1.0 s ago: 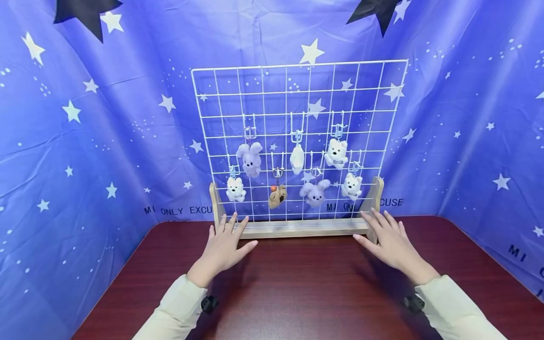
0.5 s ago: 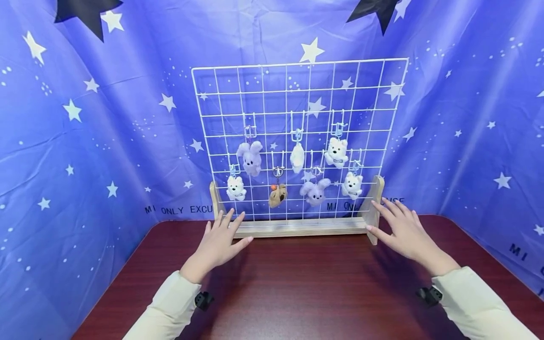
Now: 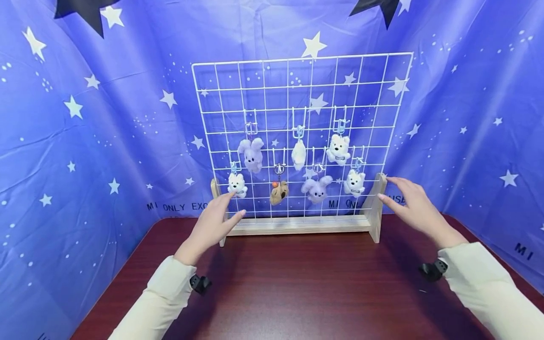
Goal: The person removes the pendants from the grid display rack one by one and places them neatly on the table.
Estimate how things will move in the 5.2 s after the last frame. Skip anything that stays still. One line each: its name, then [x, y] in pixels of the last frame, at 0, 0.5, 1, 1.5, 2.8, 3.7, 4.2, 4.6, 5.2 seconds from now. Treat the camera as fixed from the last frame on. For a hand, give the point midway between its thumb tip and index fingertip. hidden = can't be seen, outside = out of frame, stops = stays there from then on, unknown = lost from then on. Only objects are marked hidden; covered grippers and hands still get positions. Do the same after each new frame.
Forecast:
white plush dog pendant: [237, 186] [237, 186] [237, 186] [237, 186] [237, 187] [242, 191] [272, 207] [297, 224] [334, 245]
left hand: [244, 202] [231, 180] [234, 166] [234, 165] [237, 168] [239, 170] [269, 187] [295, 206] [335, 228]
right hand: [389, 187] [393, 162] [389, 155] [385, 156] stops

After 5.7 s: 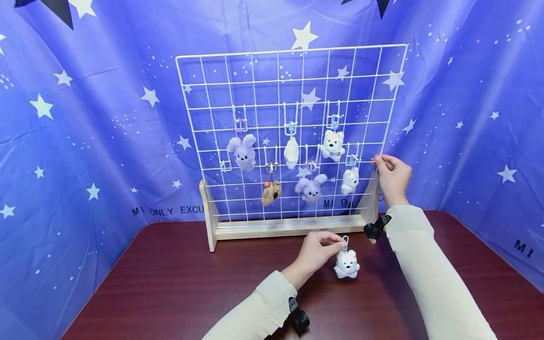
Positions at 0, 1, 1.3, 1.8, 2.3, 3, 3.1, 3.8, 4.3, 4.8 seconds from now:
left hand: [350, 245] [348, 238] [346, 239] [341, 237] [313, 209] [236, 143] [232, 136] [240, 131] [245, 133] [247, 131]

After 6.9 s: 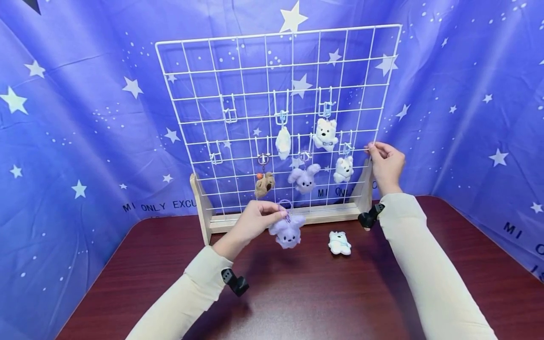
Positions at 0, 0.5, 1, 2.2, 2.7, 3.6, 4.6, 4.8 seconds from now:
purple plush bunny pendant: [288, 231] [302, 254] [310, 249] [313, 243] stops
left hand: [291, 215] [307, 237] [315, 230] [316, 226] [313, 214] [269, 167] stops

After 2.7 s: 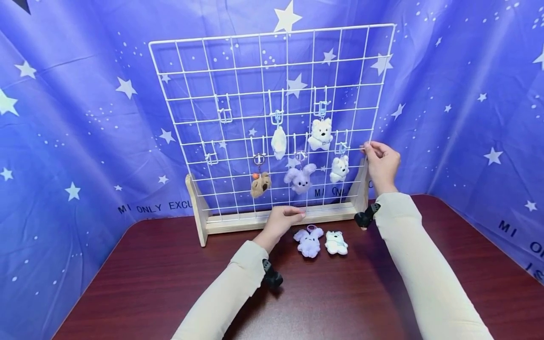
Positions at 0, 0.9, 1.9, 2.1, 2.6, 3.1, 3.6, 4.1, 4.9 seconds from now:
brown plush capybara pendant: [260, 184] [260, 184] [262, 185] [264, 185] [267, 189] [273, 209] [272, 231] [282, 252] [277, 247]
left hand: [309, 214] [265, 167] [264, 166] [264, 165] [265, 169] [270, 189] [272, 213] [282, 234] [285, 232]

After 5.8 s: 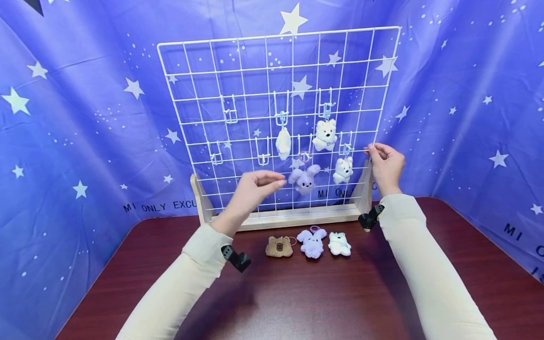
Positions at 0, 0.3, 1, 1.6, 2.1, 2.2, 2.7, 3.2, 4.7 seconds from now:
white plush dog pendant: [283, 143] [283, 143] [283, 143] [283, 143] [286, 142] [286, 143] [286, 142] [290, 142] [281, 165]
left hand: [288, 182] [282, 153] [279, 125] [283, 118] [287, 117] [287, 118] [290, 118] [291, 117] [280, 139]

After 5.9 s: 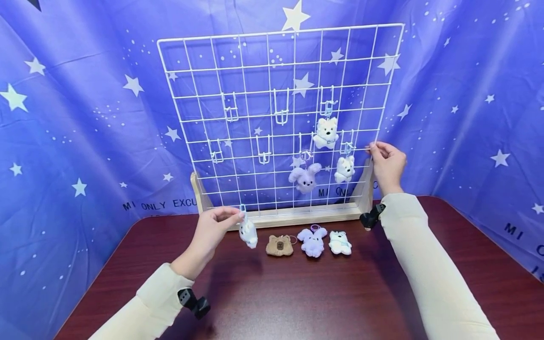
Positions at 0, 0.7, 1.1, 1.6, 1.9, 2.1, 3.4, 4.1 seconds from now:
white plush dog pendant: [247, 232] [245, 264] [250, 257] [253, 247] [252, 245] [253, 245] hidden hidden
left hand: [246, 215] [243, 247] [250, 240] [256, 230] [255, 230] [253, 230] [303, 166] [304, 156]

